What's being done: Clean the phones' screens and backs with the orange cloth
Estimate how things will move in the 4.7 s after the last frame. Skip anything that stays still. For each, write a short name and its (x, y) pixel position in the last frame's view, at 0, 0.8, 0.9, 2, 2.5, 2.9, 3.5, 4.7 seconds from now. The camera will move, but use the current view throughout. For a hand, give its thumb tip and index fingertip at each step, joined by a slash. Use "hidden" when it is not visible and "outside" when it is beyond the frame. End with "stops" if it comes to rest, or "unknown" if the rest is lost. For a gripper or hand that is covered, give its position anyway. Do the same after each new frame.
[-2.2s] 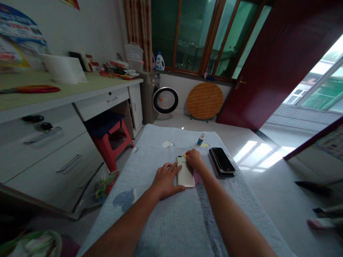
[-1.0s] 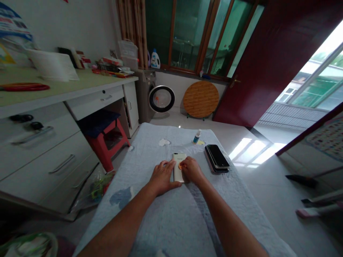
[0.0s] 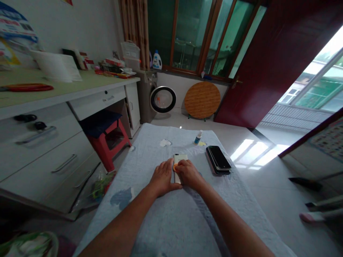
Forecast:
small orange cloth: (180, 157) (184, 153) (185, 154) (183, 159) (181, 159) (179, 153) (185, 156) (183, 180)
left hand: (180, 186)/(175, 160) (182, 186)/(178, 166) (182, 186)/(179, 166) (181, 187)/(178, 166) (181, 186)/(177, 164) (181, 186)/(178, 164) (182, 186)/(178, 164) (176, 177)/(178, 166)

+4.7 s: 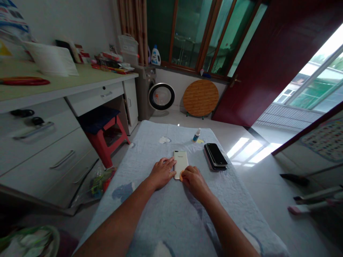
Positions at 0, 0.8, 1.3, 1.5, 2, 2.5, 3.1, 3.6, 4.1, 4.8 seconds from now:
small orange cloth: (182, 176) (175, 158) (174, 164) (174, 166) (172, 172) (172, 156) (172, 155) (176, 171) (173, 152) (186, 154)
left hand: (175, 172)/(177, 162) (177, 181)/(175, 158) (177, 180)/(173, 156) (178, 180)/(173, 155) (177, 179)/(171, 154) (178, 180)/(173, 157) (178, 180)/(174, 159) (178, 180)/(177, 161) stops
right hand: (183, 177)/(181, 180) (176, 161)/(174, 162) (172, 165)/(170, 165) (172, 155)/(172, 156) (172, 173)/(171, 174) (171, 160)/(171, 161) (172, 158)/(172, 160) (176, 175)/(174, 175) (174, 156)/(173, 156) (187, 155)/(185, 157)

